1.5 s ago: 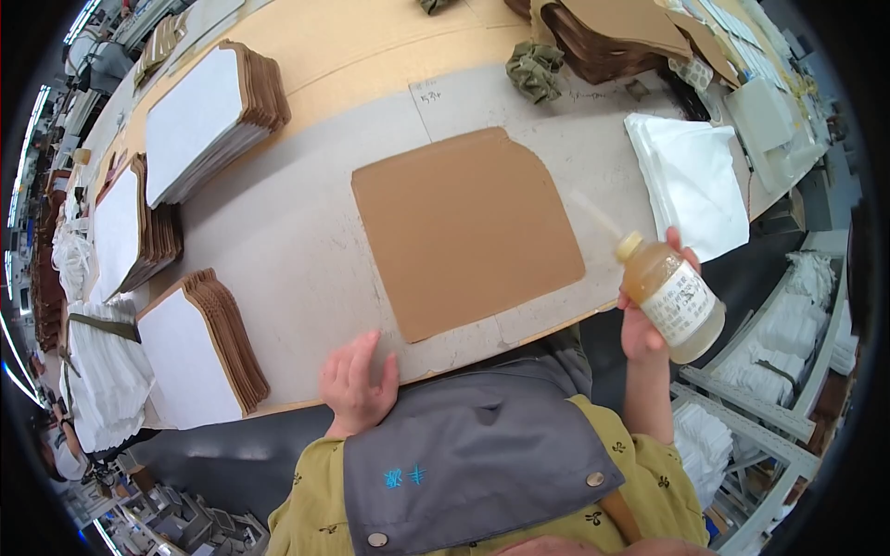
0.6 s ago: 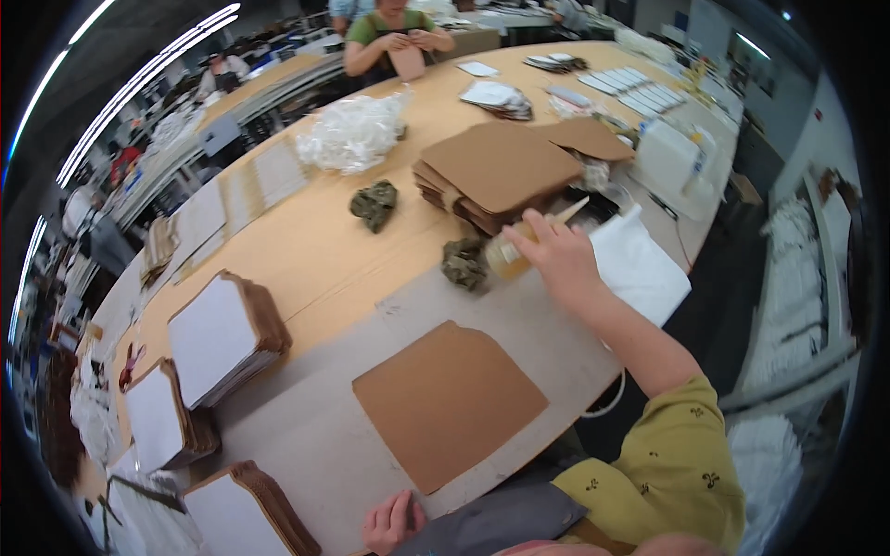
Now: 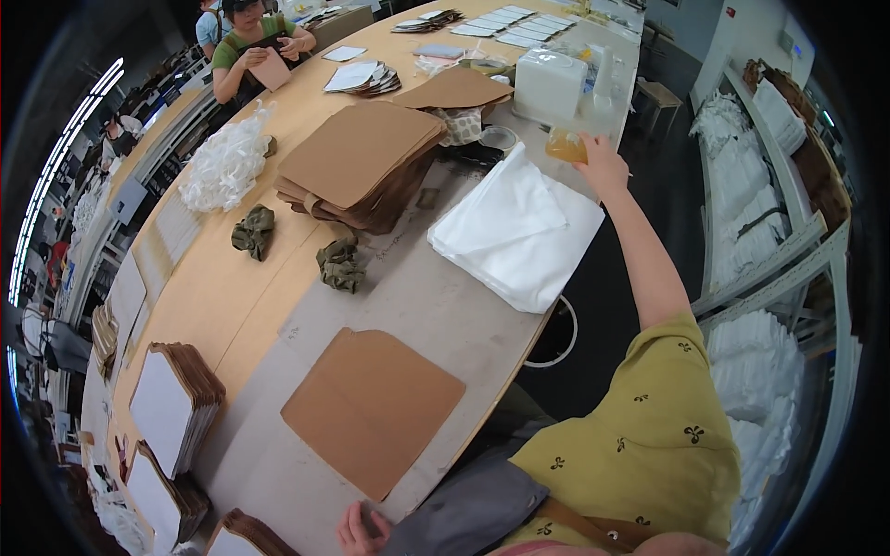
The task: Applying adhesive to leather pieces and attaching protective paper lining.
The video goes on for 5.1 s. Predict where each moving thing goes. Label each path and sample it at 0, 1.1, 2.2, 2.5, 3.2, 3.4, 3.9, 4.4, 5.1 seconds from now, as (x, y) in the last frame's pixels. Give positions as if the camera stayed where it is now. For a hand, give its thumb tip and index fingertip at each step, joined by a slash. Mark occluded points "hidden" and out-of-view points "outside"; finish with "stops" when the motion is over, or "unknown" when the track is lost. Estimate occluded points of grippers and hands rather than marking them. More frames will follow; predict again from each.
amber glue squeeze bottle: (572, 146) (556, 171) stops
white lining sheet: (503, 215) (503, 215) (455, 208) (463, 222) (467, 258) (466, 254) (493, 191) (512, 259) (511, 291)
left hand: (379, 523)/(354, 504) (456, 311)/(429, 298) (403, 196)/(397, 198) (373, 180)/(377, 187) (381, 238)/(383, 236) (386, 243)/(380, 235) (480, 270)/(499, 231) (530, 320)/(545, 289) (556, 351)/(567, 326)
right hand: (574, 166)/(576, 135) (520, 214)/(524, 201) (488, 221)/(486, 177) (529, 167)/(522, 164) (495, 187)/(485, 182) (500, 217)/(482, 186) (487, 150)/(474, 128) (547, 218)/(542, 196) (584, 248)/(573, 235)

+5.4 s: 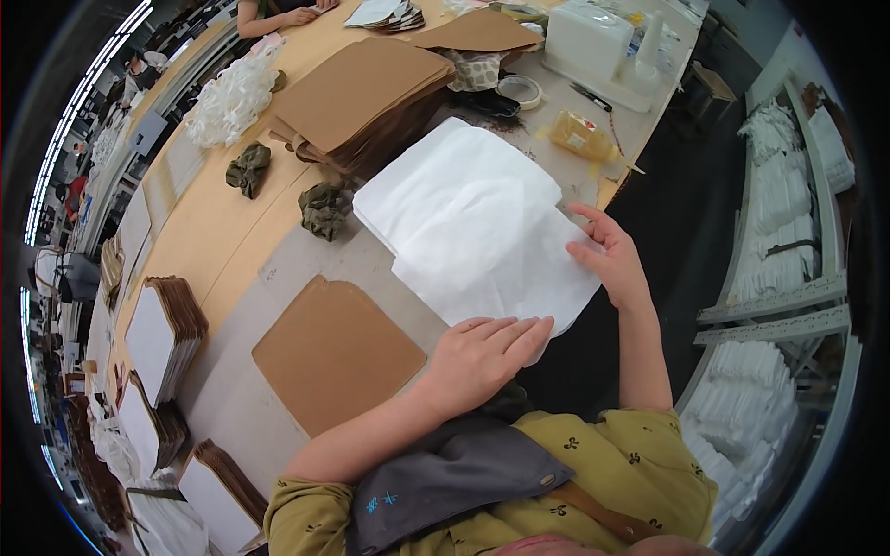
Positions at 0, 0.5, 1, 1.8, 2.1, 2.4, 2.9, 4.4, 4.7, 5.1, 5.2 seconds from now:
white lining sheet: (496, 261) (500, 255) (496, 263) (510, 262) (480, 236) (468, 242) (473, 248) (478, 263) (470, 254) (462, 229) (460, 228)
left hand: (530, 344)/(547, 319) (517, 334)/(534, 312) (503, 334)/(517, 317) (488, 287)/(452, 216) (429, 263)/(430, 253) (417, 278)/(413, 262) (395, 323)/(408, 265) (417, 307)/(437, 303) (413, 275)/(419, 256) (403, 239)/(372, 215) (402, 241)/(370, 216)
right hand: (572, 243)/(572, 209) (594, 238)/(588, 216) (567, 264)/(564, 239) (493, 196)/(497, 168) (482, 145)/(476, 132) (556, 165)/(551, 160) (530, 320)/(528, 303) (562, 284)/(547, 271) (551, 241)/(546, 225) (529, 208)/(536, 177) (531, 207)/(539, 174)

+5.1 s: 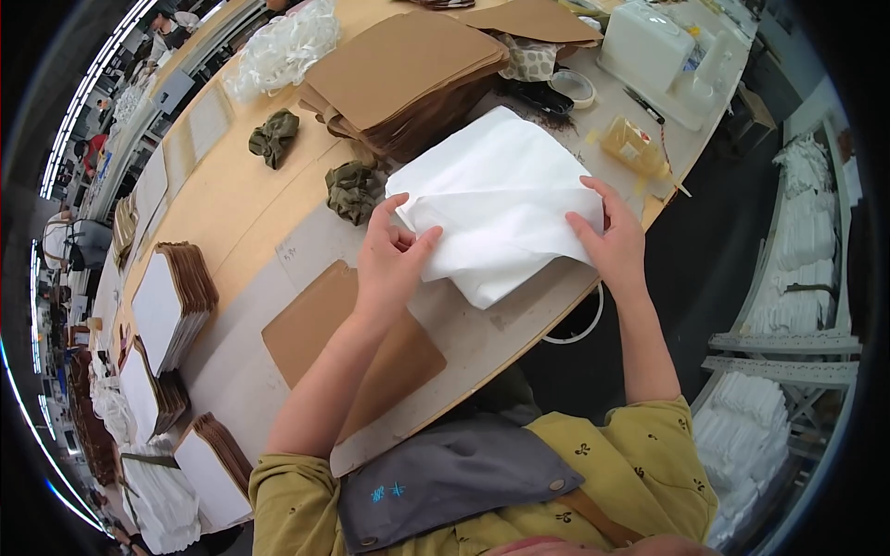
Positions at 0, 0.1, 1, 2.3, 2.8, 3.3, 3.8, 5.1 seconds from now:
white lining sheet: (501, 229) (498, 228) (486, 292) (406, 363) (338, 366) (325, 331) stops
left hand: (437, 233)/(405, 201) (436, 234)/(402, 202) (404, 273)/(456, 291) (339, 402)/(346, 386) (297, 398)/(283, 379) (293, 366)/(287, 353) (297, 360)/(290, 349) (297, 368)/(291, 354)
right hand: (573, 216)/(584, 184) (575, 215)/(587, 181) (513, 324)/(504, 312) (497, 338)/(487, 318) (409, 321)/(392, 301) (390, 297)/(371, 289) (388, 288)/(373, 281) (381, 291)/(370, 282)

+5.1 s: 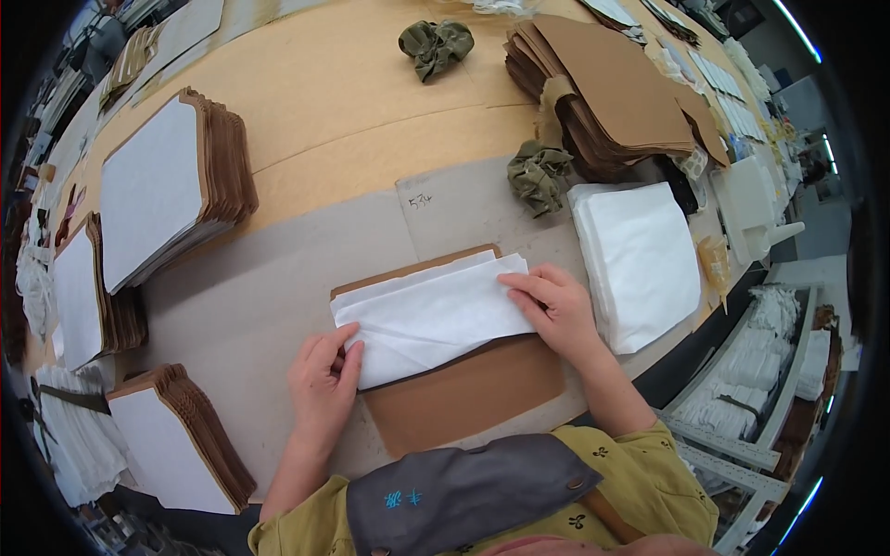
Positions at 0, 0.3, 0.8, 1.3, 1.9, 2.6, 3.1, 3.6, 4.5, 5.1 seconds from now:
white lining sheet: (431, 318) (433, 316) (430, 314) (429, 318) (432, 318) (441, 311) (440, 317) (449, 349) stops
left hand: (356, 348)/(354, 329) (354, 348)/(351, 328) (351, 347)/(349, 330) (356, 348)/(353, 328) (348, 347)/(339, 325) (413, 371)/(410, 314) (366, 369)/(334, 313) (518, 319)/(525, 289) (509, 296)/(542, 269) (499, 309)/(518, 266)
right hand: (514, 296)/(506, 281) (512, 296)/(505, 282) (510, 297)/(502, 283) (512, 296)/(505, 282) (516, 293)/(511, 279) (513, 276)/(523, 264) (535, 305)/(536, 300) (544, 307)/(550, 292) (528, 325)/(534, 312) (683, 344)/(672, 355)

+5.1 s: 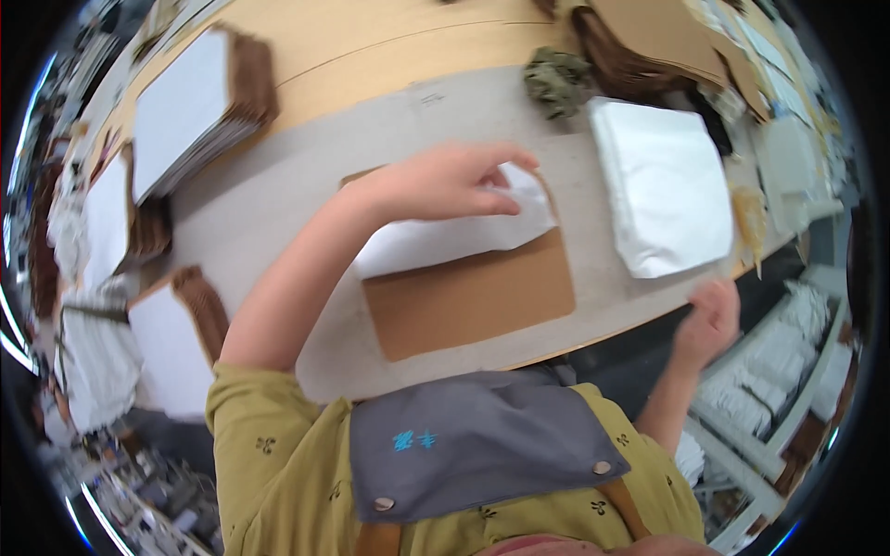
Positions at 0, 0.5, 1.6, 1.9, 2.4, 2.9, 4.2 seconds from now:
white lining sheet: (452, 236) (468, 228) (447, 245) (449, 247) stops
left hand: (507, 204)/(530, 164) (492, 209)/(513, 175) (390, 332)/(401, 325) (374, 326)/(388, 322) (382, 349)/(398, 342) (378, 352)/(394, 344) (519, 287)/(490, 216)
right hand: (710, 285)/(697, 297) (688, 309)/(739, 262) (568, 293)/(541, 283) (567, 297)/(540, 286) (568, 301)/(544, 292) (564, 303)/(546, 297) (551, 325)/(546, 301)

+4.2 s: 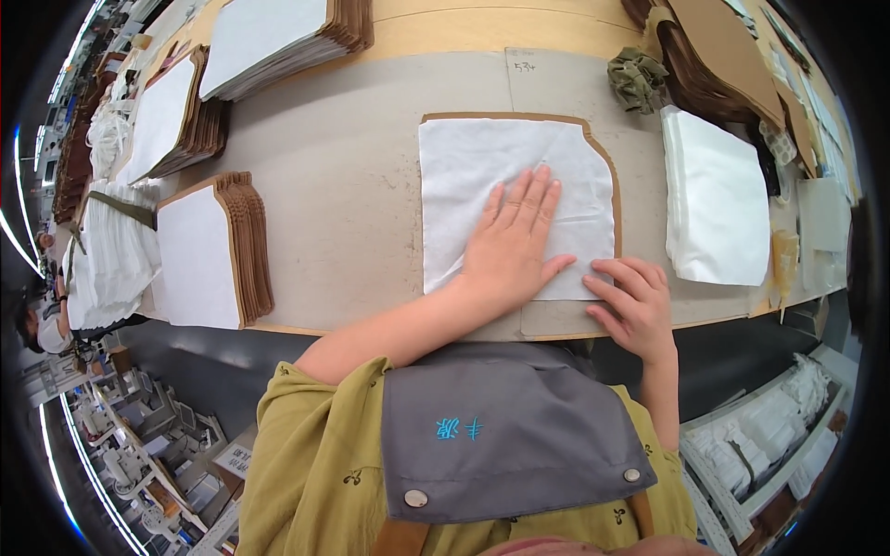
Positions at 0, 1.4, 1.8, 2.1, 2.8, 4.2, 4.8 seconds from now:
left hand: (569, 262)/(558, 185) (480, 184)/(440, 119) (453, 216)/(426, 148) (446, 307)/(460, 217) (440, 356)/(455, 280) (455, 243)/(464, 173) (498, 229)/(496, 148)
right hand: (592, 307)/(592, 281) (594, 308)/(593, 282) (596, 305)/(594, 280) (595, 305)/(595, 279) (590, 314)/(598, 277) (485, 343)/(442, 314) (499, 332)/(447, 305)

